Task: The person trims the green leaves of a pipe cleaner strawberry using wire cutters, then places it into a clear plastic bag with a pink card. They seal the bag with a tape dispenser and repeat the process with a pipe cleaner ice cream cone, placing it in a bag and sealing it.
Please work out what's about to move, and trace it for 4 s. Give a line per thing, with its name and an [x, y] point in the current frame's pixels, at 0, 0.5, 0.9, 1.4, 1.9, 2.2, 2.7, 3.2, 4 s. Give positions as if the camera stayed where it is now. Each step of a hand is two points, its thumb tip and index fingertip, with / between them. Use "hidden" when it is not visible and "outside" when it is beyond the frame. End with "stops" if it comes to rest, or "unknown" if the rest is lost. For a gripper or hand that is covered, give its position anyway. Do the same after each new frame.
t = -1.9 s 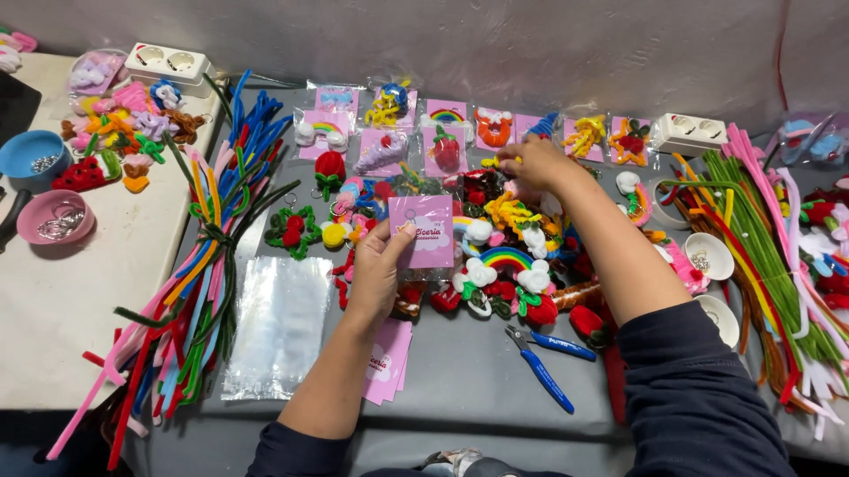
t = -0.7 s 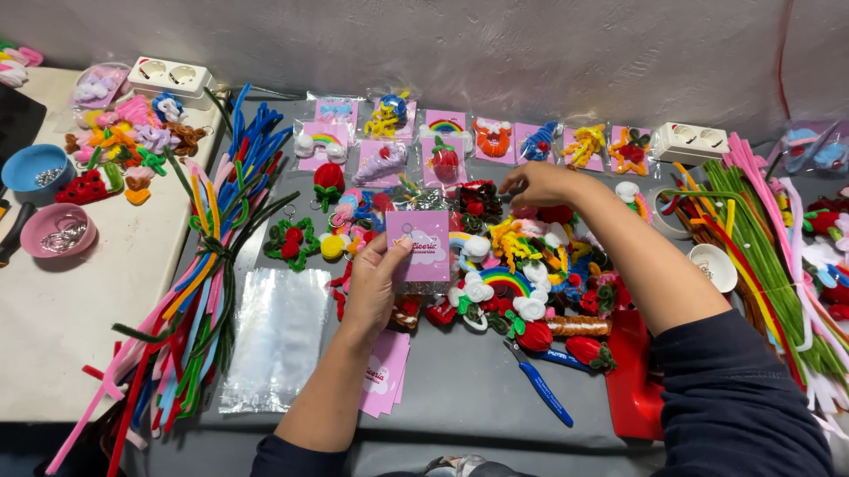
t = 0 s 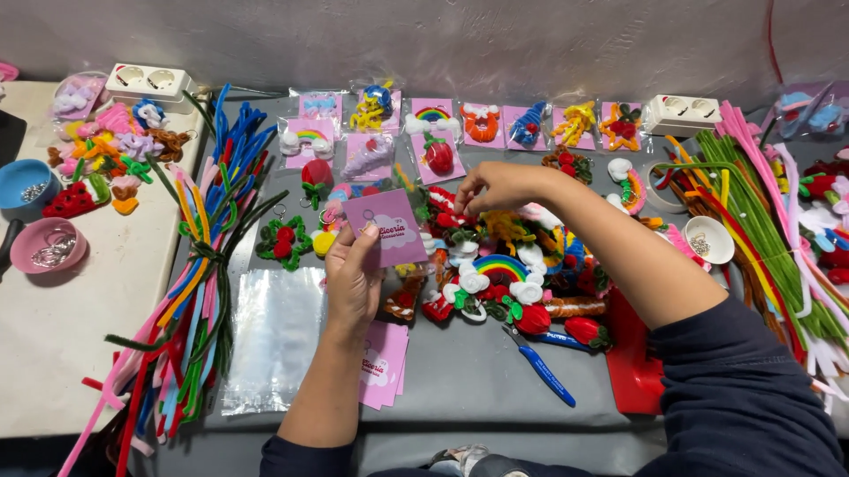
clear plastic bag with pink card: [385, 228] [366, 225] [354, 222] [346, 221] [358, 221] [365, 223] [381, 224] [408, 235] [436, 253]
pink and yellow pipe cleaner keychain: hidden hidden hidden hidden [526, 206] [549, 185] [554, 191] [545, 249] [496, 248]
left hand: [374, 228]/[374, 212] [354, 225]/[352, 215] [343, 225]/[339, 219] [332, 225]/[332, 219] [346, 222]/[345, 214] [353, 223]/[349, 211] [368, 226]/[366, 212] [395, 231]/[399, 217] [432, 255]/[426, 232]
right hand: [465, 216]/[459, 218] [471, 186]/[462, 192] [453, 187]/[451, 159] [440, 176]/[455, 171] [511, 199]/[514, 191] [543, 158]/[535, 160] [541, 158]/[532, 182] [549, 226]/[531, 216] [518, 205]/[498, 206]

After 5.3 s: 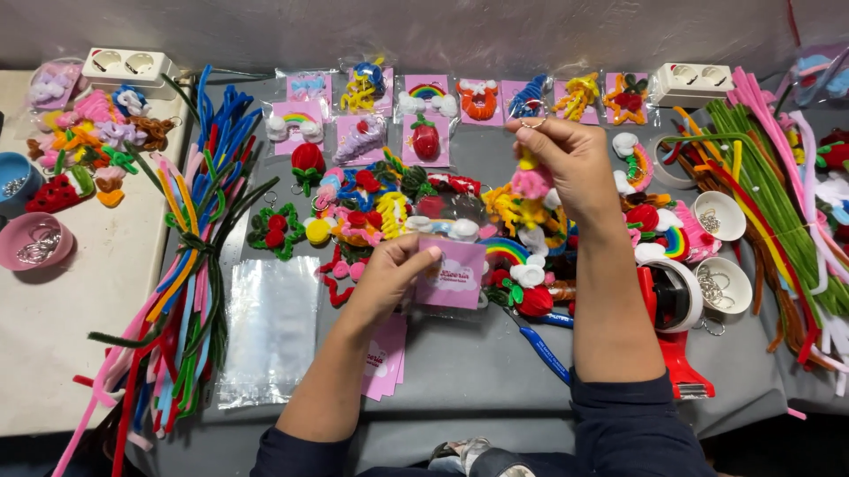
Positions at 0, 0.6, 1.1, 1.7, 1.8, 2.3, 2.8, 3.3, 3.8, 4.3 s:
clear plastic bag with pink card: [450, 272] [466, 285] [467, 286] [469, 289] [468, 289] [464, 294] [457, 309] [450, 303] [448, 301] [445, 295]
pink and yellow pipe cleaner keychain: [531, 183] [543, 187] [538, 187] [526, 191] [524, 189] [507, 209] [478, 226] [469, 227] [459, 223] [454, 226]
left hand: [434, 254]/[442, 249] [461, 270]/[470, 264] [457, 268]/[471, 264] [466, 274]/[477, 264] [467, 275]/[476, 267] [462, 269]/[470, 265] [448, 254]/[466, 256] [430, 241]/[455, 245] [423, 242]/[445, 230] [428, 238]/[444, 221]
right hand: [521, 133]/[513, 124] [547, 123]/[542, 112] [547, 125]/[538, 116] [529, 136]/[526, 126] [529, 133]/[524, 121] [509, 158]/[501, 146] [480, 181]/[467, 177] [467, 193]/[457, 189] [480, 178]/[471, 179] [464, 220]/[459, 207]

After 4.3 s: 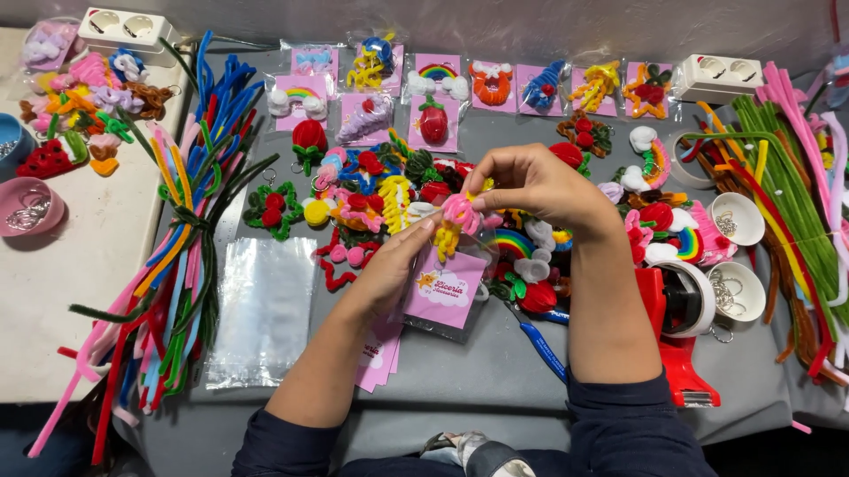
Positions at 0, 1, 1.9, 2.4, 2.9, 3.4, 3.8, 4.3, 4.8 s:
clear plastic bag with pink card: [446, 286] [441, 289] [441, 296] [440, 301] [440, 296] [460, 272] [455, 283] [449, 279] [443, 214]
pink and yellow pipe cleaner keychain: [460, 215] [464, 218] [467, 210] [451, 249] [446, 241] [468, 210] [462, 235] [455, 258] [453, 203]
left hand: [432, 226]/[449, 210] [431, 225]/[453, 211] [429, 228]/[451, 218] [434, 232]/[463, 223] [429, 232]/[451, 221] [442, 274]/[451, 226] [449, 271]/[456, 223] [452, 252]/[462, 215] [401, 203]/[430, 192]
right hand: [471, 209]/[467, 195] [474, 211]/[470, 196] [484, 203]/[486, 187] [470, 245]/[463, 224] [460, 227]/[457, 207] [482, 190]/[486, 173] [481, 221]/[475, 209] [460, 258]/[456, 253] [471, 192]/[470, 188]

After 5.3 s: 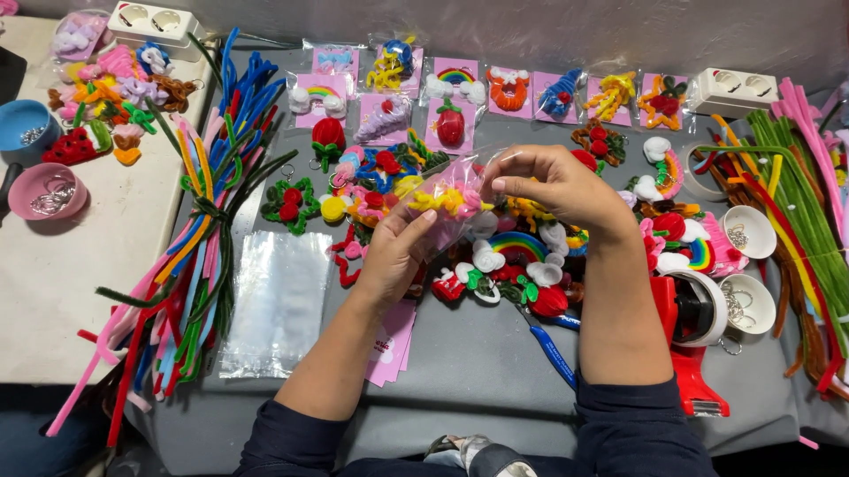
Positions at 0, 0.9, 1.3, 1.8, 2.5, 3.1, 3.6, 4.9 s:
clear plastic bag with pink card: [451, 201] [450, 212] [456, 210] [461, 208] [461, 211] [460, 253] [447, 237] [493, 303]
pink and yellow pipe cleaner keychain: [459, 201] [437, 206] [450, 207] [457, 208] [460, 208] [460, 254] [447, 237] [487, 315]
left hand: [435, 214]/[438, 189] [415, 195]/[441, 192] [425, 212]/[445, 204] [443, 216]/[448, 197] [404, 199]/[443, 189] [453, 223]/[452, 219] [419, 206]/[424, 194] [460, 286]/[451, 261]
right hand: [487, 190]/[477, 185] [516, 161]/[500, 162] [512, 162]/[505, 167] [488, 202]/[482, 189] [524, 174]/[524, 152] [486, 207]/[459, 199] [472, 187]/[467, 186] [552, 299]/[567, 279]

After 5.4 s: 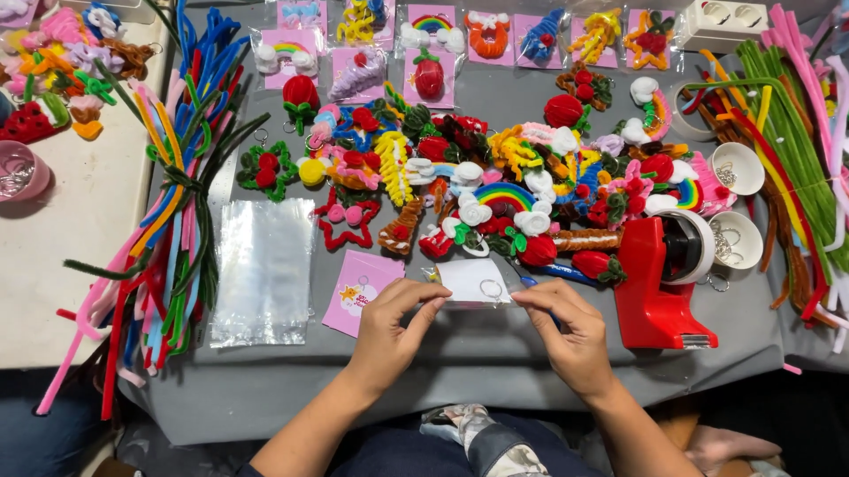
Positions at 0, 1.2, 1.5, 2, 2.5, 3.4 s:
clear plastic bag with pink card: [471, 282] [472, 259] [471, 244] [450, 222] [435, 223] [376, 227]
pink and yellow pipe cleaner keychain: hidden [461, 260] [458, 242] [433, 218] [424, 220] hidden
left hand: [439, 302]/[448, 297] [442, 198]/[453, 209] [442, 181]/[450, 191] [413, 157]/[424, 167] [403, 159]/[414, 170] [373, 148]/[387, 160]
right hand: [529, 305]/[516, 297] [518, 257]/[521, 258] [596, 284]/[598, 276] [713, 332]/[697, 324] [701, 341]/[697, 338] [706, 359]/[693, 354]

